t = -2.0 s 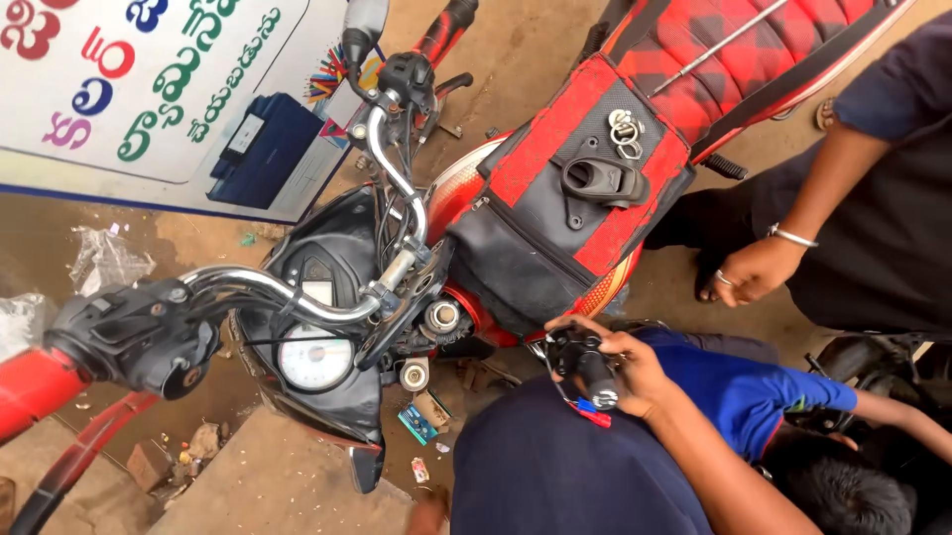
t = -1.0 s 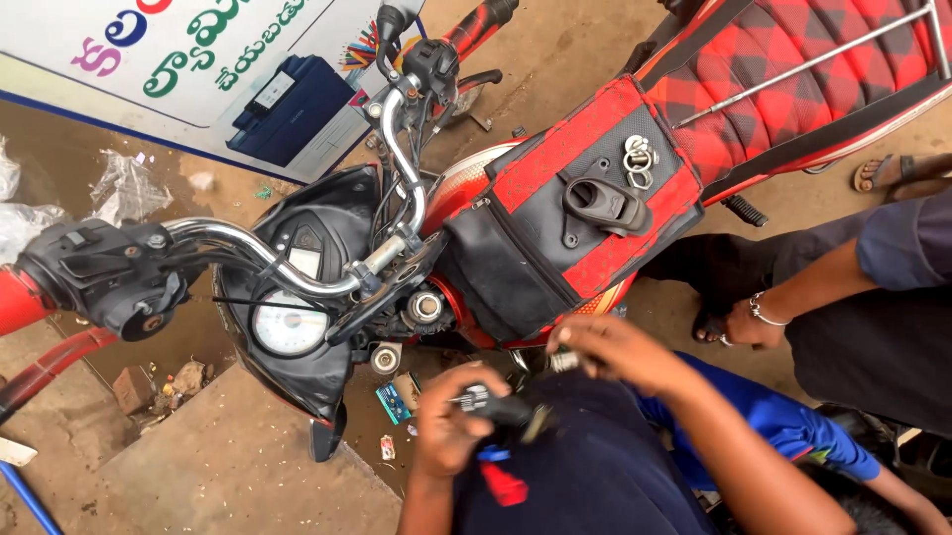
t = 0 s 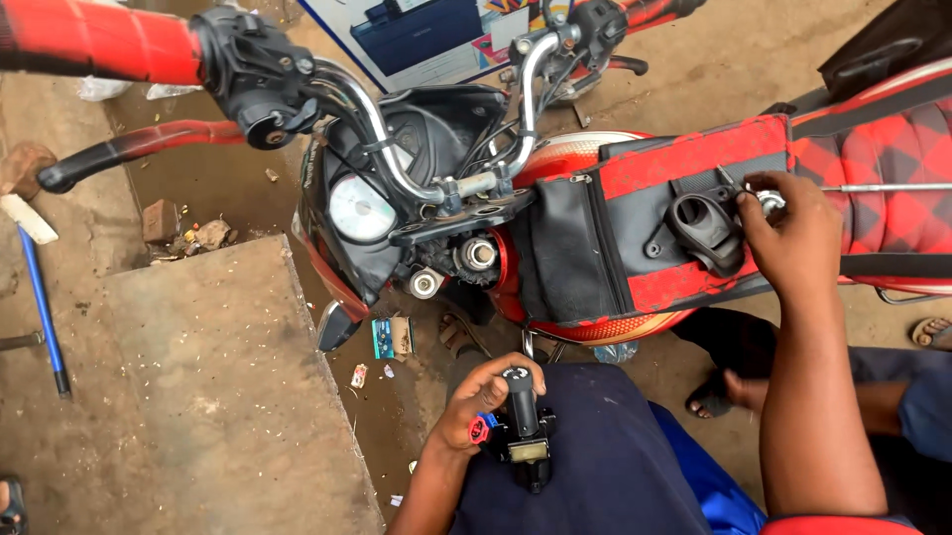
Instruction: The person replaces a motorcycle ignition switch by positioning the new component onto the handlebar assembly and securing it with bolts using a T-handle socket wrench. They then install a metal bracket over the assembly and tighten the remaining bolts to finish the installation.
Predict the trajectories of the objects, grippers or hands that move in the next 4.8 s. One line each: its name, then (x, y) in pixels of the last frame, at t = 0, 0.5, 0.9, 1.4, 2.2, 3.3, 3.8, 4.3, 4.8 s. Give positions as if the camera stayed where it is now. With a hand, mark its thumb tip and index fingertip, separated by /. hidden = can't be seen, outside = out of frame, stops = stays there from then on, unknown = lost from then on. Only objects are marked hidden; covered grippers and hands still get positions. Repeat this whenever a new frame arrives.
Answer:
black ignition switch with wires: (525, 428) (539, 364) (557, 344) (564, 339) (563, 338) (531, 351) (529, 352) (498, 341) (473, 329)
left hand: (492, 381)/(537, 387) (499, 359)/(525, 321) (541, 363)/(549, 317) (553, 355)/(555, 318) (548, 351)/(552, 320) (503, 353)/(517, 323) (510, 354)/(534, 334) (470, 309)/(502, 323) (451, 295)/(474, 306)
right hand: (745, 201)/(752, 188) (583, 407)/(562, 341) (567, 381)/(578, 316) (576, 375)/(596, 307) (577, 373)/(593, 304) (567, 388)/(561, 308) (555, 398)/(564, 342) (538, 401)/(541, 333) (566, 372)/(537, 341)

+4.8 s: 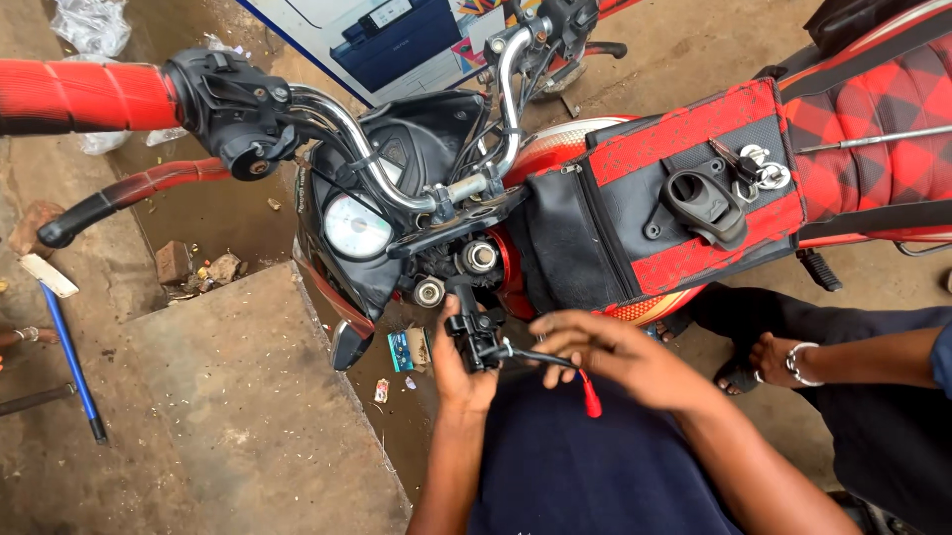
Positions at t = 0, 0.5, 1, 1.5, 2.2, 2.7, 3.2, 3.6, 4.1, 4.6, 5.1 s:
black ignition switch with wires: (474, 331) (488, 329) (474, 330) (484, 354) (467, 354) (486, 336) (506, 326) (509, 323) (526, 365) (533, 364) (469, 303)
left hand: (448, 301)/(473, 308) (460, 302)/(484, 307) (444, 305)/(471, 314) (457, 328)/(480, 335) (435, 333)/(459, 333) (454, 312)/(481, 317) (496, 326)/(507, 315) (486, 309)/(492, 308) (540, 379)/(551, 350) (540, 374)/(568, 327) (489, 309)/(473, 288)
right hand: (573, 362)/(539, 334) (577, 351)/(551, 323) (595, 378)/(552, 355) (579, 373)/(559, 348) (562, 349)/(557, 330) (570, 340)/(575, 308) (519, 356)/(501, 344) (519, 358)/(530, 315) (591, 354)/(546, 311) (541, 373)/(515, 335) (533, 336)/(504, 293)

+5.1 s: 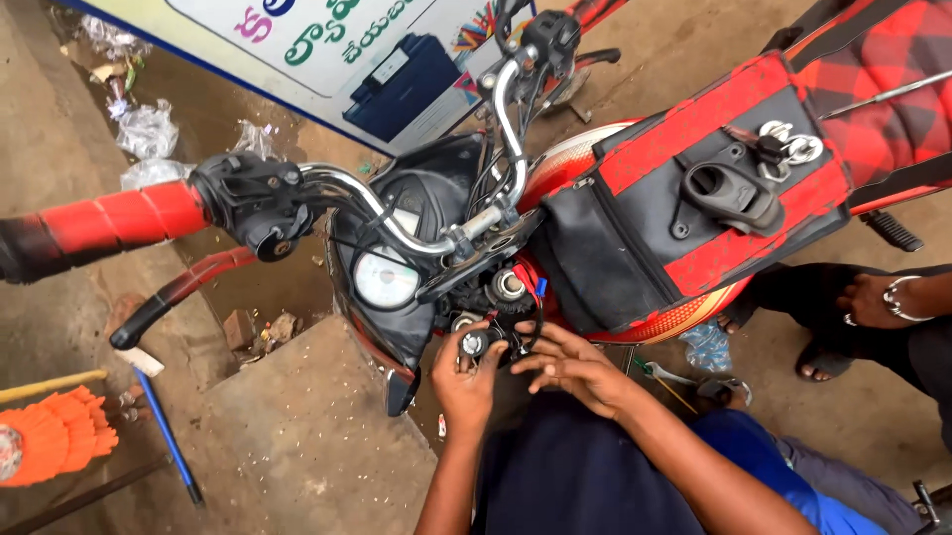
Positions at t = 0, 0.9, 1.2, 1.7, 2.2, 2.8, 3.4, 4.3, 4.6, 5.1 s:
black ignition switch with wires: (485, 342) (517, 303) (512, 299) (517, 281) (508, 277) stops
left hand: (505, 345)/(486, 326) (517, 327)/(496, 292) (486, 278)/(459, 258) (478, 272)/(465, 272) (483, 264)/(479, 268) (476, 269)/(472, 271) (488, 276)/(475, 278) (454, 275)/(447, 279) (454, 282)/(447, 279) (468, 282)/(450, 273)
right hand: (553, 366)/(520, 324) (531, 313)/(530, 300) (527, 294)/(539, 296) (529, 276)/(545, 288) (522, 272)/(529, 288) (512, 272)/(518, 293) (507, 280)/(510, 287) (491, 299)/(528, 257) stops

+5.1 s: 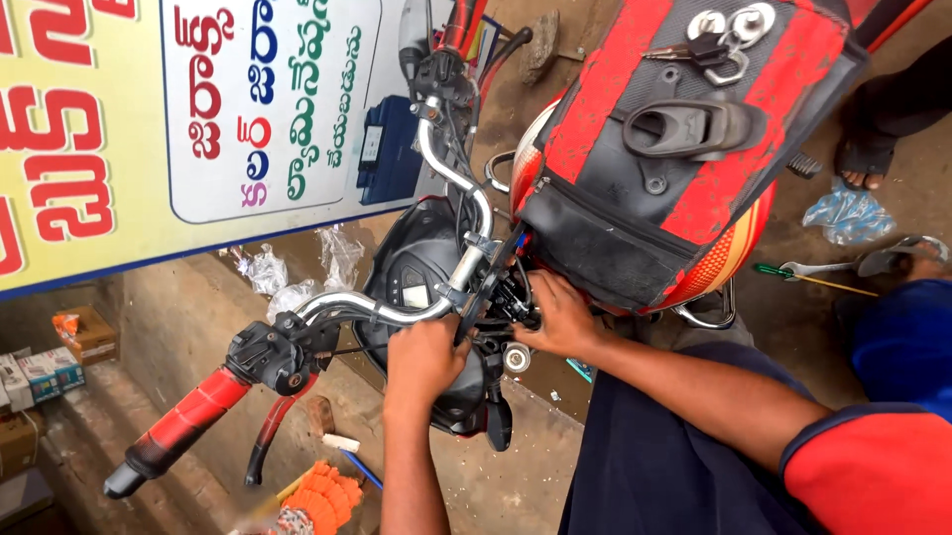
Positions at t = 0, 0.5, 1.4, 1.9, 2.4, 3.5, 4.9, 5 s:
left hand: (472, 336)/(453, 333) (473, 333)/(453, 333) (464, 325)/(450, 327) (398, 326)/(407, 348) (384, 311)/(372, 322) (209, 371)/(236, 355) (426, 276)/(448, 263) (432, 291)/(456, 263)
right hand: (517, 327)/(526, 278) (506, 328)/(521, 273) (512, 327)/(521, 260) (508, 330)/(519, 262) (510, 333)/(517, 267) (504, 312)/(510, 249) (509, 291)/(501, 274) (512, 293)/(502, 273)

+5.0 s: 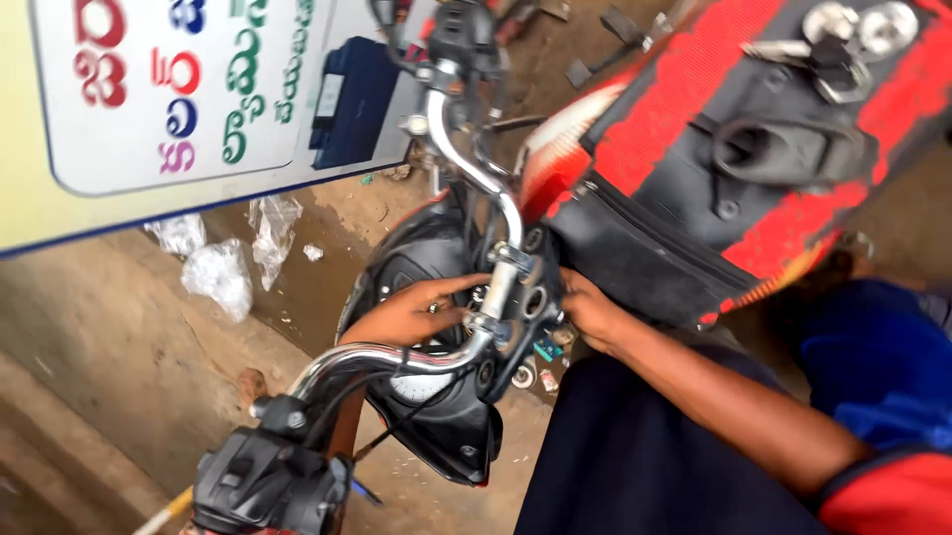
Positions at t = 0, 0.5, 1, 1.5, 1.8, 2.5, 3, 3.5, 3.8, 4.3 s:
chrome handlebar with red grips and top bracket: (498, 291) (498, 291) (498, 291) (498, 291) (498, 291) (498, 291) (498, 291) (498, 291) (498, 291) (474, 270)
left hand: (464, 321)/(491, 284) (449, 319)/(471, 277) (439, 295)/(468, 249) (462, 309)/(483, 263) (463, 325)/(488, 280) (448, 323)/(479, 284) (447, 325)/(479, 283) (414, 297)/(426, 287) (294, 326)/(310, 317) (211, 377)/(228, 365)
right hand: (541, 305)/(523, 278) (544, 330)/(560, 273) (551, 338)/(574, 295) (559, 351)/(580, 311) (550, 357)/(566, 312) (563, 341)/(586, 318) (551, 347)/(562, 314) (547, 346)/(563, 299) (542, 350)/(557, 295) (547, 345)/(564, 290)

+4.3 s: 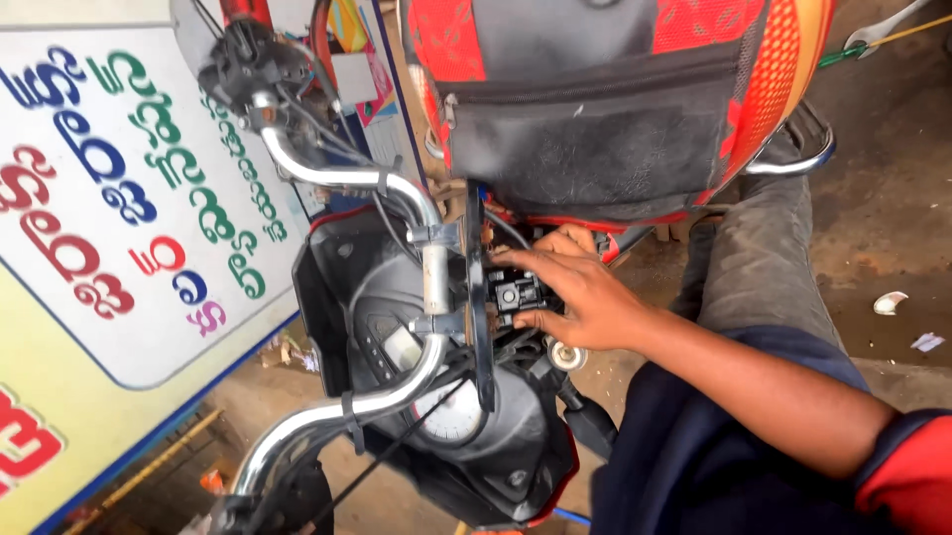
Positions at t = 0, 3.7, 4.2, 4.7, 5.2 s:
black ignition switch with wires: (509, 294) (507, 307) (508, 301) (504, 343) hidden
chrome handlebar with red grips and top bracket: (436, 279) hidden hidden (390, 363) outside
right hand: (519, 321)/(501, 255) (521, 333)/(501, 266) (519, 328)/(495, 252) (546, 355)/(514, 263) outside

